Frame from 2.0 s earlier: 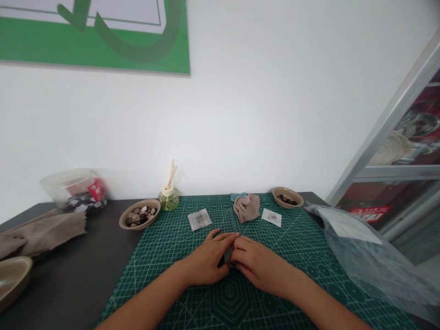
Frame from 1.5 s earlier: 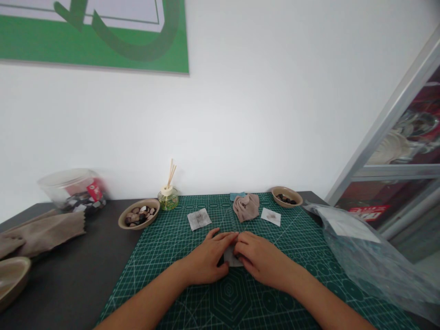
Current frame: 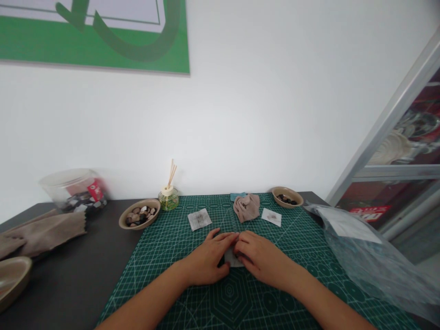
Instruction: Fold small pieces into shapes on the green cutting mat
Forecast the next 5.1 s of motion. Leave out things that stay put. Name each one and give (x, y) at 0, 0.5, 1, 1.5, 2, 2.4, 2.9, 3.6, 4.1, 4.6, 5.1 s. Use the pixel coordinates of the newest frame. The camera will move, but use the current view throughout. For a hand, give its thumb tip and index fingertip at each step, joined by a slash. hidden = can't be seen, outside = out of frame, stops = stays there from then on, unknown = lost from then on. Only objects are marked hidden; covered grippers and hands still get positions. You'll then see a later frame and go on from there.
small white paper square: (233, 258) (231, 257) (218, 226) (215, 224) (210, 227) (204, 229) (206, 225) stops
white paper square with brown smudge: (272, 216) (272, 216) (273, 215) (269, 216) (237, 247) (245, 240) (248, 241) (239, 251) (238, 251) (237, 254) (237, 256)
paper square with grey smudge: (199, 219) (199, 219) (195, 216) (191, 215) stops
small crumpled beige cloth: (247, 207) (247, 207) (247, 207) (247, 207) (234, 220) (238, 217) (245, 212) (247, 218) stops
left hand: (224, 267)/(244, 241) (231, 268)/(244, 241) (211, 235)/(220, 222) (209, 235)/(218, 221) (218, 240)/(227, 228) (229, 249)/(236, 230) (239, 260)/(247, 249) (232, 256)/(238, 239) (229, 257)/(233, 244) (230, 259)/(237, 243) (231, 262)/(239, 245)
right hand: (241, 258)/(235, 260) (241, 258)/(236, 259) (260, 223)/(258, 224) (276, 217)/(269, 211) (248, 245)/(234, 235) (251, 233)/(240, 225) (260, 225)/(252, 212) (243, 244)/(236, 243) (243, 248)/(237, 249) (242, 249)/(237, 250) (241, 255)/(235, 257)

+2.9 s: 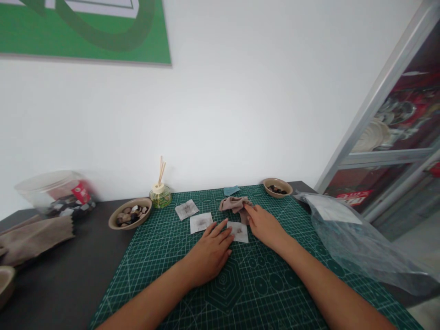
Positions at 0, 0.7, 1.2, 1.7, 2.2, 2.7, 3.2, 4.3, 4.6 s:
white paper square with brown smudge: (238, 232) (230, 242) (229, 243) (228, 245) stops
left hand: (231, 251)/(239, 240) (225, 248)/(230, 231) (222, 249)/(226, 237) (223, 250)/(229, 235) (224, 253)/(232, 237) (224, 254)/(232, 238) (226, 257)/(232, 236) (216, 255)/(232, 239) (215, 255)/(232, 239)
right hand: (251, 217)/(244, 205) (235, 235)/(228, 235) (235, 239)/(229, 241) (234, 240)/(229, 241) (232, 246)/(227, 249) (234, 248)/(228, 251) (236, 246)/(230, 251) (232, 249)/(226, 251) (235, 251)/(229, 254)

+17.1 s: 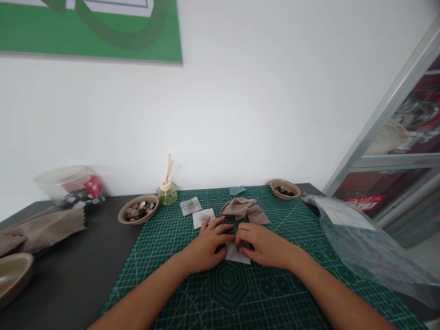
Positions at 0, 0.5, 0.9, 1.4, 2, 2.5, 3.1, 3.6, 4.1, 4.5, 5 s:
right hand: (241, 250)/(236, 252) (238, 257)/(231, 257) (236, 259)/(230, 261) (238, 255)/(233, 256) (240, 254)/(234, 257) (241, 256)/(235, 257) (235, 259)/(230, 260) (239, 255)/(234, 257) (241, 254)/(235, 255) (239, 257)/(233, 259) (239, 257)/(233, 259)

